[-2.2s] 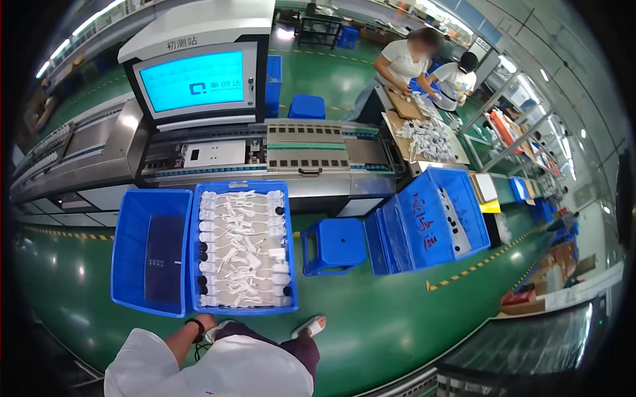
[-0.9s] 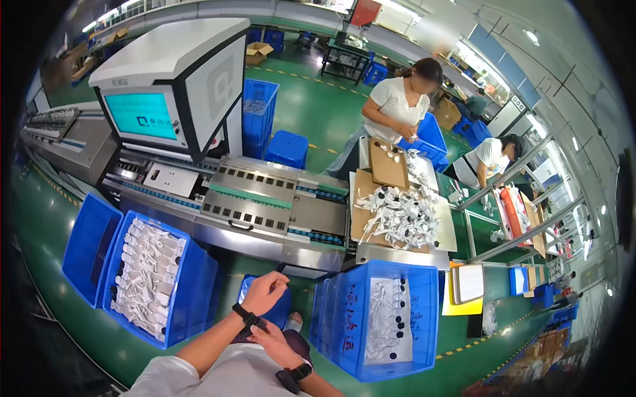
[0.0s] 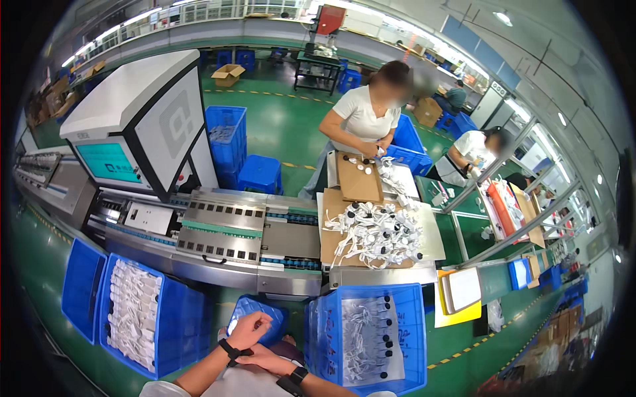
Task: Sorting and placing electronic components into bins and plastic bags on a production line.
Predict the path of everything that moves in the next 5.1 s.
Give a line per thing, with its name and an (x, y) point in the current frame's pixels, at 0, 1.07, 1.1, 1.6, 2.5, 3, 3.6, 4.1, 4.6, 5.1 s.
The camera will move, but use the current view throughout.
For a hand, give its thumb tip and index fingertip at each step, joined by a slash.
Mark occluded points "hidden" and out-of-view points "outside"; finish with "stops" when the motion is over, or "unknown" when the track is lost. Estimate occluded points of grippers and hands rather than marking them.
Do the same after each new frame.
left hand: (268, 326)/(269, 321) (235, 341)/(239, 339) (238, 344)/(241, 341) (251, 379)/(254, 375) (234, 361)/(238, 359) (228, 350)/(232, 348) (255, 360)/(257, 357) (263, 377)/(264, 374) (224, 394)/(225, 395) (222, 394)/(225, 396)
right hand: (237, 359)/(231, 352) (195, 355)/(197, 352) (196, 358)/(199, 355) (212, 395)/(209, 388) (190, 367)/(192, 363) (187, 360)/(190, 358) (233, 390)/(231, 388) outside outside/(285, 396) (282, 371)/(282, 367)

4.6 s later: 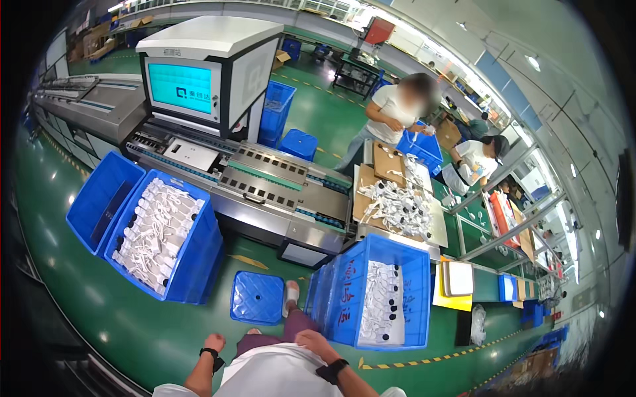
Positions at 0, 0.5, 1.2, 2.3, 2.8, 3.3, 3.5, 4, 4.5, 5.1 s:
white corded lamp socket with plug: hidden hidden hidden (403, 221) (373, 217) (359, 222) (343, 219) (357, 216) (371, 221) (393, 241)
left hand: (222, 338)/(222, 340) (219, 338)/(222, 342) (252, 292)/(250, 292) (284, 253)/(283, 253) (361, 204)/(362, 208) (339, 207)/(342, 210) (338, 212)/(345, 220) (359, 201)/(360, 213) (383, 216)/(380, 217) (398, 232)/(397, 232)
right hand: (298, 337)/(296, 336) (306, 302)/(305, 300) (370, 233)/(372, 234) (414, 215)/(409, 216) (384, 224)/(378, 224) (361, 227)/(362, 223) (346, 233)/(346, 228) (351, 227)/(347, 227) (369, 231)/(364, 228) (388, 246)/(392, 245)

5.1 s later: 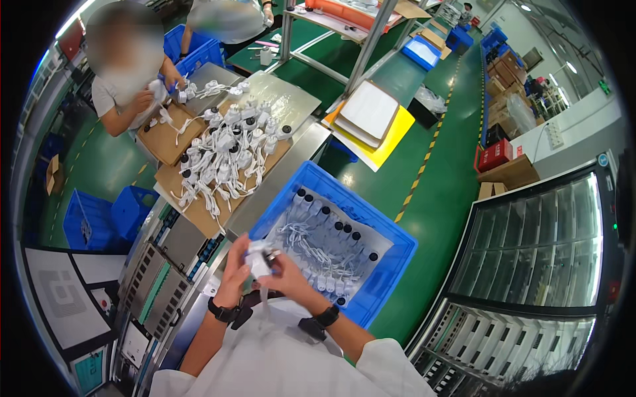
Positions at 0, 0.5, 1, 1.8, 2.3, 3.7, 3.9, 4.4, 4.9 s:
white corded lamp socket with plug: (258, 262) (301, 246) (310, 273) hidden hidden hidden hidden hidden hidden
white corded lamp socket with plug: hidden hidden hidden (234, 143) (242, 127) (270, 247) (292, 253) (298, 235) (298, 251)
left hand: (247, 265)/(248, 244) (241, 287)/(243, 277) (233, 291)/(234, 285) (236, 158)/(226, 144) (244, 134)/(240, 128) (271, 262)/(268, 249) (285, 271)/(282, 256) (271, 282)/(270, 274) (253, 286)/(253, 281)
right hand: (261, 279)/(264, 249) (312, 256)/(304, 238) (310, 267)/(302, 264) (288, 292)/(293, 278) (290, 295)/(294, 285) (275, 258)/(278, 245) (290, 263)/(290, 249) (299, 236)/(291, 230) (295, 251)/(293, 251)

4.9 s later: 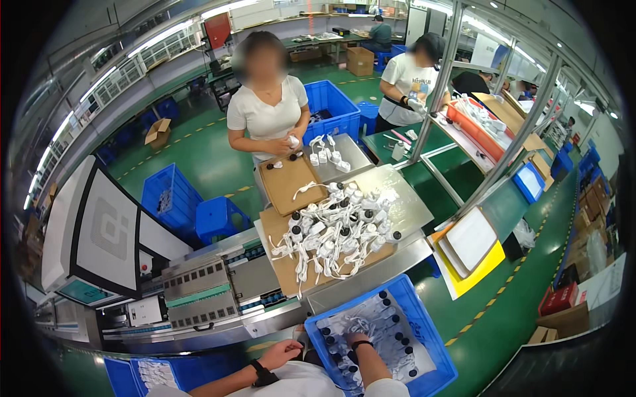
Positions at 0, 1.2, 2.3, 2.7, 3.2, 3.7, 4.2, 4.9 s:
white corded lamp socket with plug: hidden (316, 231) (338, 321) (318, 318) (328, 332) (341, 335) (340, 359) (350, 346)
left hand: (299, 351)/(301, 347) (323, 236)/(315, 232) (334, 340)/(342, 315) (323, 332)/(323, 302) (326, 339)/(326, 314) (336, 341)/(331, 317) (337, 369)/(353, 353) (347, 342)/(350, 333)
right hand: (347, 337)/(344, 336) (327, 361)/(333, 357) (350, 320)/(353, 306) (328, 332)/(336, 314) (329, 344)/(342, 324) (338, 343)/(352, 329) (356, 355)/(332, 350) (345, 360)/(362, 335)

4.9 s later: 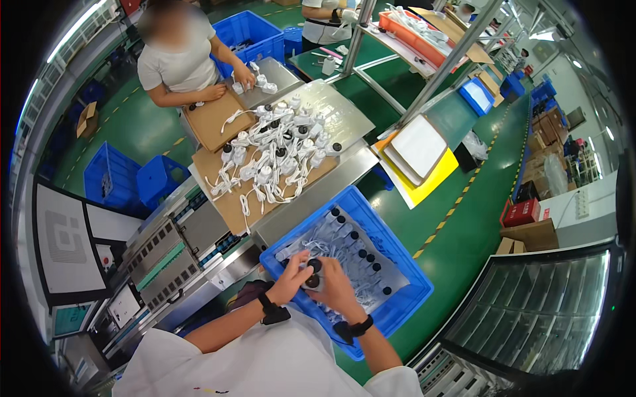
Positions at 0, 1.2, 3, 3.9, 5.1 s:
white corded lamp socket with plug: (228, 155) (228, 155) (303, 239) (326, 230) hidden
left hand: (308, 269)/(309, 259) (243, 183)/(227, 171) (305, 260)/(291, 224) (280, 276)/(281, 262) (255, 165)/(246, 162)
right hand: (312, 290)/(322, 258) (289, 285)/(295, 278) (295, 254)/(301, 246) (325, 230)/(324, 232) (317, 294)/(325, 291)

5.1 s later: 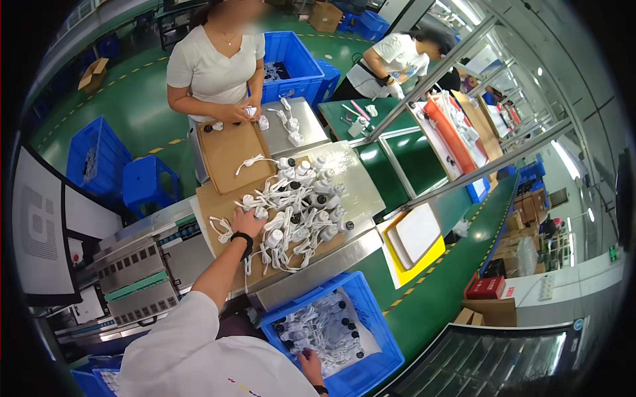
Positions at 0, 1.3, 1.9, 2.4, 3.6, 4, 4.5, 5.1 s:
white corded lamp socket with plug: (253, 207) (325, 329) (338, 313) (337, 319) hidden hidden hidden hidden
white corded lamp socket with plug: hidden (282, 244) (282, 244) (282, 244) (281, 239) (277, 306) (250, 328) (195, 368)
left hand: (262, 219)/(253, 211) (297, 342)/(299, 336) (292, 347)/(294, 338) (274, 265)/(266, 250) (287, 244)/(279, 240) (282, 311)/(278, 294) (255, 339)/(255, 330) (205, 354)/(189, 337)
right hand: (299, 353)/(305, 350) (306, 329)/(315, 320) (324, 312)/(330, 309) (327, 322)/(332, 321) (304, 339)/(308, 334) (273, 313)/(274, 301) (271, 317)/(261, 311) (184, 351)/(176, 348)

